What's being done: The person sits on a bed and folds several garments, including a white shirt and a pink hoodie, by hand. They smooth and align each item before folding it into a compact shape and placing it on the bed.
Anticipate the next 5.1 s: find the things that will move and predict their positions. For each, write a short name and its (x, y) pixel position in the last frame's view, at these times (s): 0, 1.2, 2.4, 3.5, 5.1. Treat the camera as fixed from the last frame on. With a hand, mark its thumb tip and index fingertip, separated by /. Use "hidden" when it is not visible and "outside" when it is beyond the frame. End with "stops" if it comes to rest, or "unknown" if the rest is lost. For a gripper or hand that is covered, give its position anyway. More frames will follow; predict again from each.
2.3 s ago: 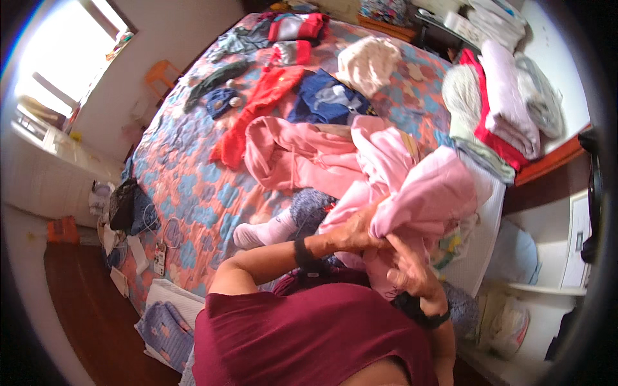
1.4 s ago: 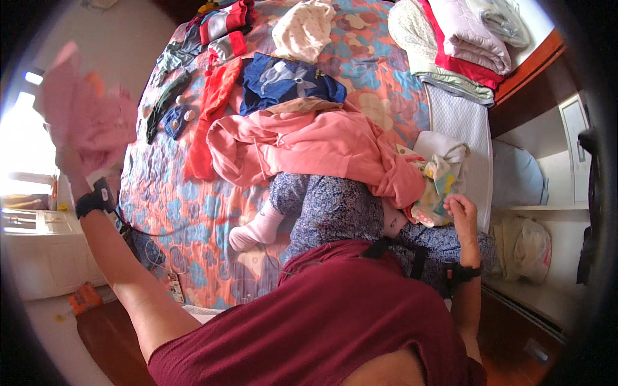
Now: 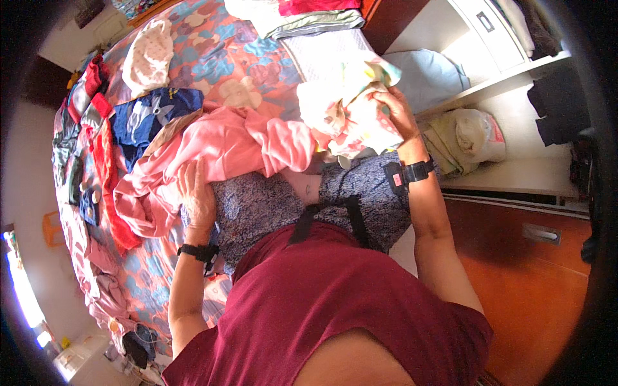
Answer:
salmon pink hoodie: (217, 154) (217, 154) (218, 136) (237, 129) outside
colorful polka-dot cloth: (350, 108) (325, 134) (344, 204) stops
navy and brown garment: (153, 121) (153, 121) (129, 126) (103, 184) (103, 184)
left hand: (203, 185)/(201, 159) (211, 183)/(206, 160) (103, 197)/(103, 185) (178, 203)/(171, 198) unknown
right hand: (377, 95)/(369, 90) (344, 143)/(340, 111) (403, 27)/(396, 33) (299, 142)/(292, 136) unknown

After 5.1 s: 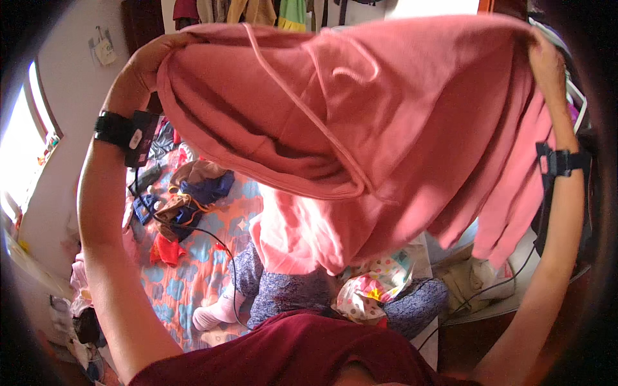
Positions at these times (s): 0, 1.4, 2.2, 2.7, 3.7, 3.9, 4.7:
salmon pink hoodie: (377, 135) (306, 217) (299, 242) (297, 243) (295, 245) (297, 249) (293, 244)
left hand: (184, 43)/(201, 41) (281, 291)/(283, 270) (276, 327)/(267, 328) (214, 215)/(209, 218) (246, 276)/(250, 264) (290, 321)/(299, 303) (288, 312)/(289, 309)
right hand: (523, 44)/(518, 26) (387, 257)/(390, 234) (397, 274)/(397, 272) (397, 249)/(410, 242) (445, 241)/(440, 238) (453, 248)/(449, 246) (451, 261)/(445, 257)

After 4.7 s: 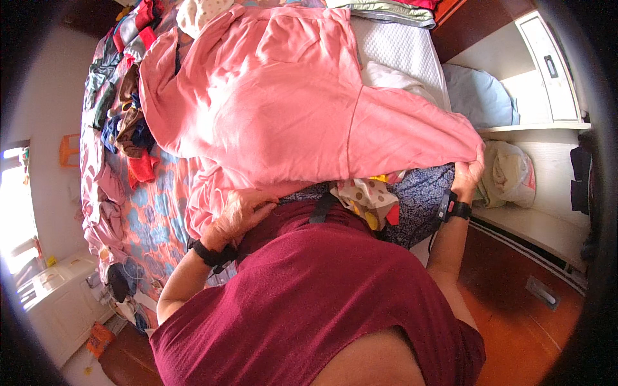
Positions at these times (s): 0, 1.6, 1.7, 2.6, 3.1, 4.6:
salmon pink hoodie: (275, 106) (274, 101) (276, 102) (281, 100) (279, 104) (293, 110)
left hand: (272, 207)/(274, 201) (275, 203)/(278, 196) (276, 202)/(279, 194) (264, 208)/(263, 181) (251, 207)/(259, 188) (267, 218)/(274, 200)
right hand: (481, 143)/(472, 134) (490, 148)/(487, 131) (489, 147)/(486, 130) (488, 152)/(483, 140) (489, 151)/(482, 139) (499, 145)/(499, 136)

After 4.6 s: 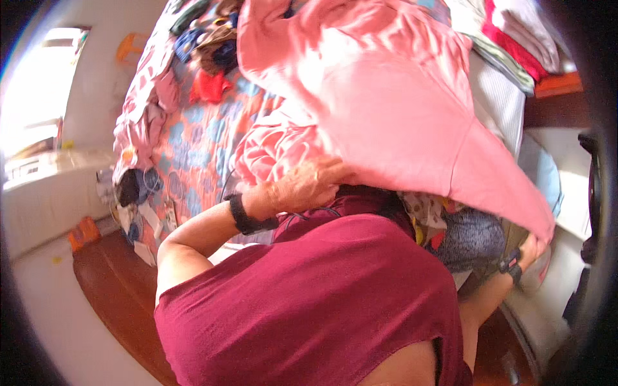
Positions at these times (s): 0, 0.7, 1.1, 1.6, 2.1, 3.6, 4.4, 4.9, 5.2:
salmon pink hoodie: (386, 101) (374, 99) (360, 93) (367, 96) (367, 95) (389, 97) (398, 99) (396, 90) (392, 95)
left hand: (337, 189)/(352, 175) (239, 145)/(245, 146) (165, 163)/(164, 158) (275, 172)/(271, 154) (243, 219)/(240, 207) (340, 185)/(348, 176) stops
right hand: (538, 226)/(541, 218) (479, 152)/(477, 147) (484, 152)/(480, 152) (484, 153)/(480, 153) (482, 153)/(479, 154) (465, 179)/(471, 163) (407, 215)/(402, 202) (422, 174)/(426, 151) (421, 184)/(423, 163)

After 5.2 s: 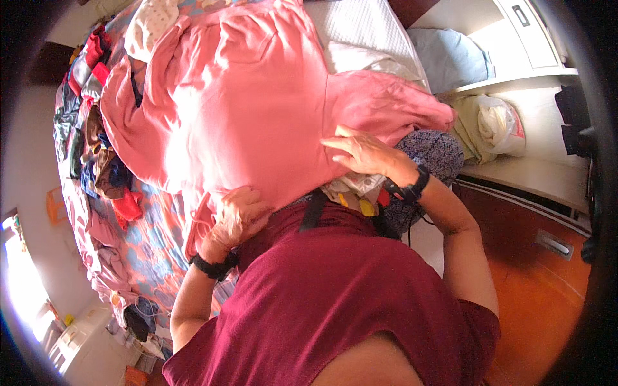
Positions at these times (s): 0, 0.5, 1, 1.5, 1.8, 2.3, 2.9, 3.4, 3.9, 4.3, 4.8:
salmon pink hoodie: (253, 108) (256, 113) (257, 118) (259, 103) (256, 100) (249, 100) (230, 107) (231, 116) (229, 115) (213, 123) (219, 117)
left hand: (265, 217)/(268, 208) (268, 212)/(267, 207) (296, 206)/(303, 179) (304, 182)/(302, 179) (302, 183)/(298, 184) (305, 188)/(312, 181) (287, 179)/(294, 167) (160, 188)/(156, 190) (141, 147)/(143, 148) (106, 158)/(117, 141) (121, 126)/(124, 124)
right hand: (338, 160)/(326, 141) (332, 178)/(324, 169) (336, 176)/(330, 167) (320, 185)/(314, 173) (315, 186)/(312, 177) (318, 174)/(316, 167) (338, 155)/(327, 148) (357, 162)/(339, 151) (371, 163)/(353, 152) (372, 162)/(353, 151) (374, 165)/(359, 153)

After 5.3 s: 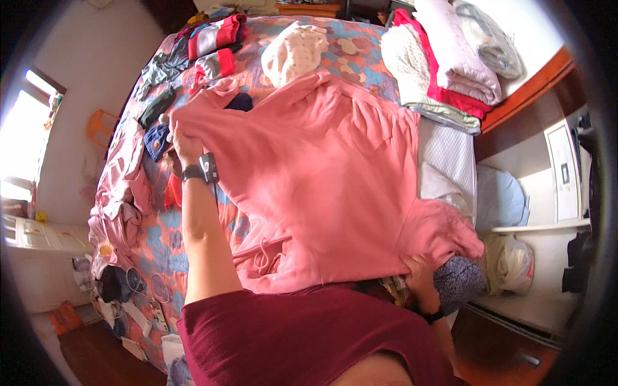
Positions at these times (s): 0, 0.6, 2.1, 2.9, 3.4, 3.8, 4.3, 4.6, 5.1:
salmon pink hoodie: (323, 179) (343, 196) (331, 201) (328, 193) (326, 198) (331, 202) (334, 200) (334, 199) (334, 195)
left hand: (186, 121)/(183, 113) (267, 202)/(279, 176) (219, 190)/(222, 188) (221, 184)/(223, 180) (225, 190)/(229, 185) (224, 186)/(224, 180) (376, 223)/(371, 216) (373, 223)/(378, 227) (352, 201)/(363, 201)
right hand: (407, 268)/(403, 257) (407, 271)/(402, 256) (418, 219)/(420, 212) (446, 178)/(437, 164) (408, 224)/(405, 221) (413, 217)/(410, 209) (387, 225)/(382, 213) (375, 230)/(378, 211) (389, 210)/(382, 200)

